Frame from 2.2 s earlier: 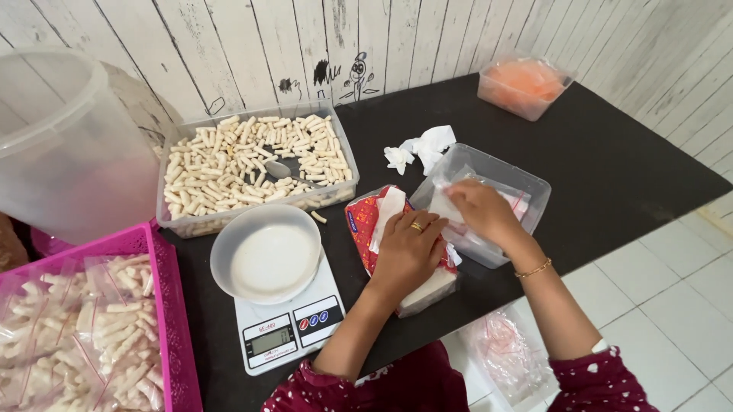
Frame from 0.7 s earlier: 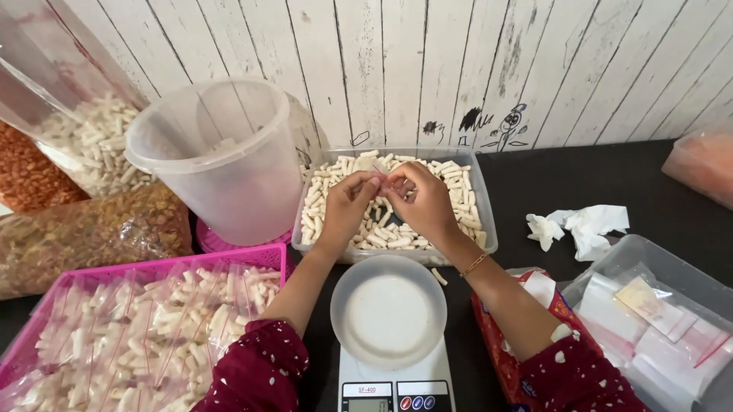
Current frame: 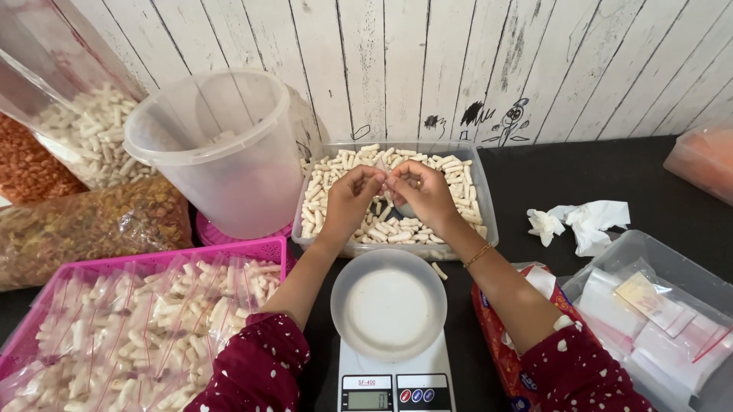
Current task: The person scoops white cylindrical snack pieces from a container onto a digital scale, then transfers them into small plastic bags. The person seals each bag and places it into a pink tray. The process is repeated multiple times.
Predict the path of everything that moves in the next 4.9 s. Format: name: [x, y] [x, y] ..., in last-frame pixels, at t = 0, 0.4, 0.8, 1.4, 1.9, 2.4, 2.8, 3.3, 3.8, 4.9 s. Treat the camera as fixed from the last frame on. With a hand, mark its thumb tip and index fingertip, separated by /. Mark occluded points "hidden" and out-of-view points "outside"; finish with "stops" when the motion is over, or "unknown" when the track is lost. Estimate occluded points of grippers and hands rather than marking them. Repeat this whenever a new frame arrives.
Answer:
small clear zip bag: [384, 176] [386, 181] [382, 187] [384, 191] [380, 196] [389, 198] [386, 199] [388, 197] [376, 200] [341, 175]
left hand: [383, 178]/[386, 176] [389, 184]/[389, 182] [376, 183]/[369, 190] [375, 189]/[381, 183] [379, 197]/[380, 178] [388, 197]/[386, 184] [382, 198]/[384, 184] [386, 198]/[387, 183] [391, 206]/[383, 190] [369, 175]/[349, 172]
right hand: [391, 180]/[390, 180] [392, 179]/[392, 180] [397, 181]/[387, 182] [390, 187]/[381, 191] [384, 198]/[384, 198] [387, 204]/[380, 200] [380, 201]/[376, 196] [384, 203]/[388, 199] [386, 197]/[382, 199] [446, 183]/[447, 184]

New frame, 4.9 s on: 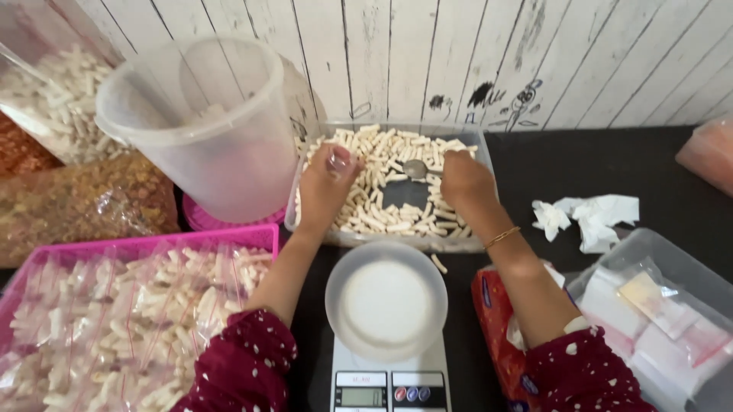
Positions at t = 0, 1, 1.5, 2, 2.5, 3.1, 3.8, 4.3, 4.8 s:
small clear zip bag: [338, 164] [343, 166] [350, 170] [357, 174] [337, 161] [331, 160] [351, 171] [349, 169] [325, 161]
metal spoon: [426, 172] [402, 172] [389, 139] [372, 161] [419, 155] [395, 176] [386, 139] [377, 142] [417, 130]
left hand: [368, 165]/[347, 160] [372, 170]/[345, 172] [378, 175]/[350, 172] [388, 182]/[362, 168] [367, 160]/[337, 153] [358, 154]/[331, 149] [379, 175]/[353, 165] [381, 170]/[356, 158] [353, 157]/[328, 154]
right hand: [450, 174]/[450, 175] [441, 150]/[433, 153] [419, 129]/[412, 128] [391, 157]/[380, 156] [445, 131]/[442, 140] [428, 163]/[416, 164] [415, 128]/[406, 129] [408, 135]/[395, 137] [454, 116]/[443, 121]

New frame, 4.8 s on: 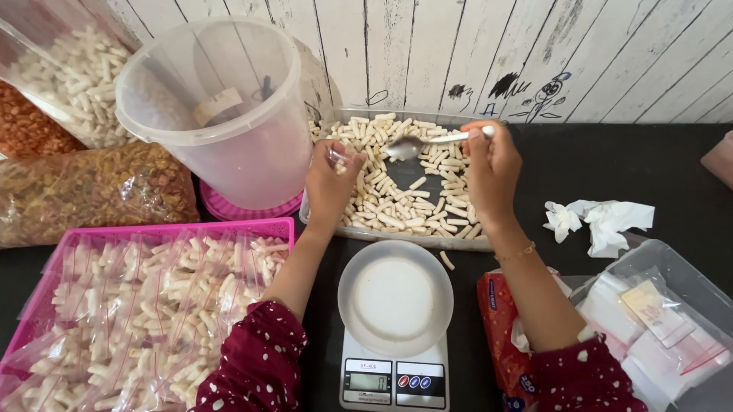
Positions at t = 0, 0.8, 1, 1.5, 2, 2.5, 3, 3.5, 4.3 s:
small clear zip bag: [340, 161] [345, 164] [353, 170] [358, 170] [348, 164] [348, 166] [356, 169] [360, 172] [345, 166]
metal spoon: [435, 141] [421, 169] [433, 150] [412, 146] [432, 153] [418, 176] [432, 143] [396, 157] [425, 168]
left hand: [368, 159]/[343, 154] [370, 165]/[348, 156] [374, 171]/[355, 162] [389, 168]/[366, 159] [375, 159]/[352, 152] [375, 161]/[352, 155] [380, 173]/[357, 162] [390, 167]/[367, 156] [373, 160]/[351, 155]
right hand: [474, 129]/[462, 132] [455, 157]/[445, 158] [477, 139]/[466, 138] [450, 142]/[436, 139] [459, 139]/[453, 142] [448, 166]/[437, 165] [477, 136]/[465, 133] [432, 150]/[419, 150] [452, 151]/[444, 157]

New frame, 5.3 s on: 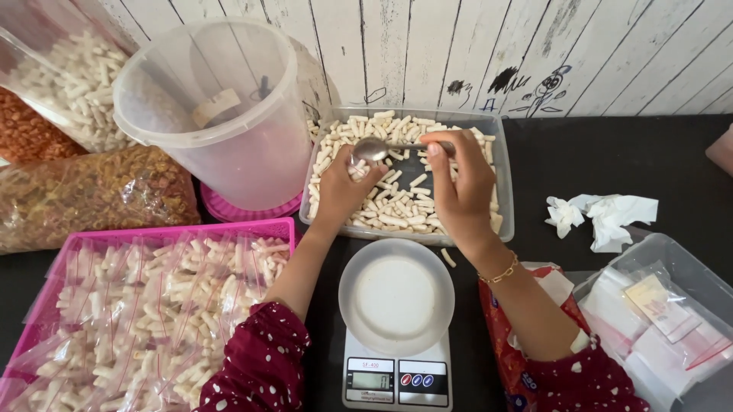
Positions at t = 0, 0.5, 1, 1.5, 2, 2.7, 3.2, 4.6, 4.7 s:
small clear zip bag: [360, 169] [363, 173] [365, 178] [374, 181] [395, 202] [392, 243] [390, 257] [393, 289] [393, 289]
metal spoon: [401, 147] [402, 156] [449, 150] [435, 203] hidden hidden hidden [379, 378] [379, 378]
left hand: [390, 171]/[365, 163] [392, 174]/[372, 159] [371, 153]/[379, 132] [365, 163]/[368, 143] [392, 155]/[407, 141] [419, 242]/[413, 210] [395, 239]/[408, 221] [354, 259]/[355, 236] [355, 260]/[356, 234]
right hand: [437, 143]/[423, 141] [434, 149]/[421, 152] [475, 137]/[466, 137] [456, 195]/[458, 203] [403, 189]/[401, 172] [411, 228]/[396, 224] [405, 245]/[400, 234] [447, 292]/[442, 272] [446, 290]/[438, 271]

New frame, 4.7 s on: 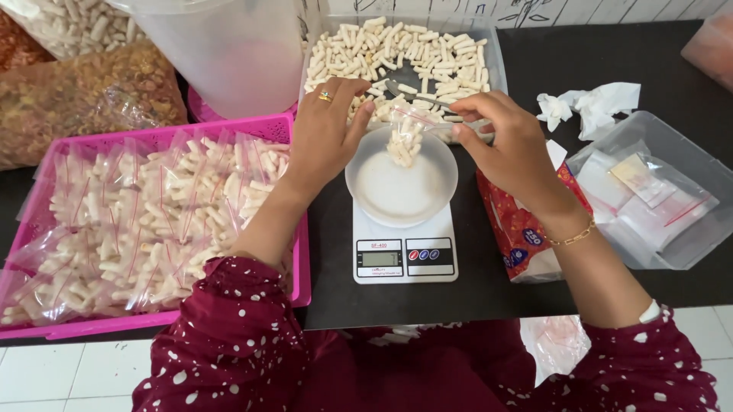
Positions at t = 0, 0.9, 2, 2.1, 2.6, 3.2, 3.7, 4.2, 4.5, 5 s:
small clear zip bag: [407, 135] [390, 128] [379, 119] [375, 119] [377, 131] [408, 133] [409, 136] [405, 136] [399, 148] [363, 129]
left hand: [369, 103]/[366, 88] [400, 137]/[393, 113] [376, 112]/[380, 108] [367, 104]/[378, 103] [388, 115]/[389, 110] [353, 90]/[357, 71] [344, 84]/[352, 69] [377, 121]/[379, 94] [392, 132]/[395, 123] [359, 107]/[355, 92]
right hand: [458, 127]/[449, 112] [414, 114]/[411, 107] [427, 81]/[426, 73] [436, 64]/[438, 64] [389, 119]/[390, 116] [421, 111]/[424, 106] [447, 101]/[445, 91] [421, 120]/[421, 116] [406, 123]/[409, 124] [412, 122]/[411, 95]

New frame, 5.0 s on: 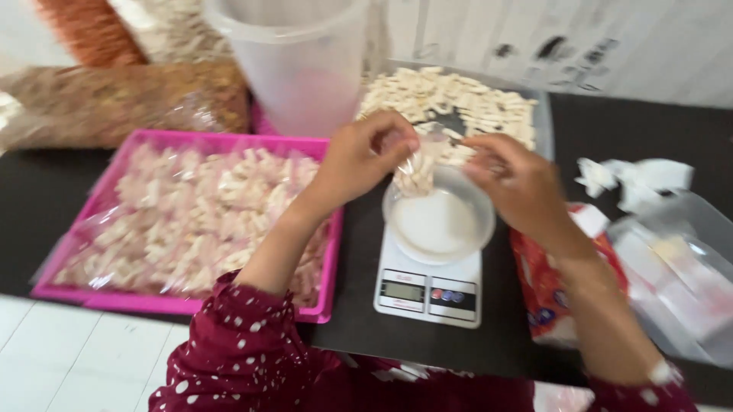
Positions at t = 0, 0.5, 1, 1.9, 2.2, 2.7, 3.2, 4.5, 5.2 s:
small clear zip bag: [417, 167] [282, 268] hidden hidden hidden hidden hidden hidden hidden
small clear zip bag: hidden hidden hidden hidden hidden [646, 253] [646, 252] [582, 76] [473, 92]
left hand: [417, 147]/[416, 134] [255, 265]/[274, 242] [323, 250]/[313, 223] [620, 267]/[612, 271] [644, 263]/[634, 261] [611, 253]/[615, 257] [612, 250]/[619, 256] [547, 50]/[551, 26] [468, 85]/[475, 76]
right hand: [462, 168]/[465, 144] [480, 231]/[472, 206] [504, 236]/[499, 228] [677, 300]/[672, 299] [683, 285]/[693, 286] [662, 261]/[651, 245] [639, 260]/[646, 261] [580, 66]/[574, 63] [465, 97]/[473, 86]

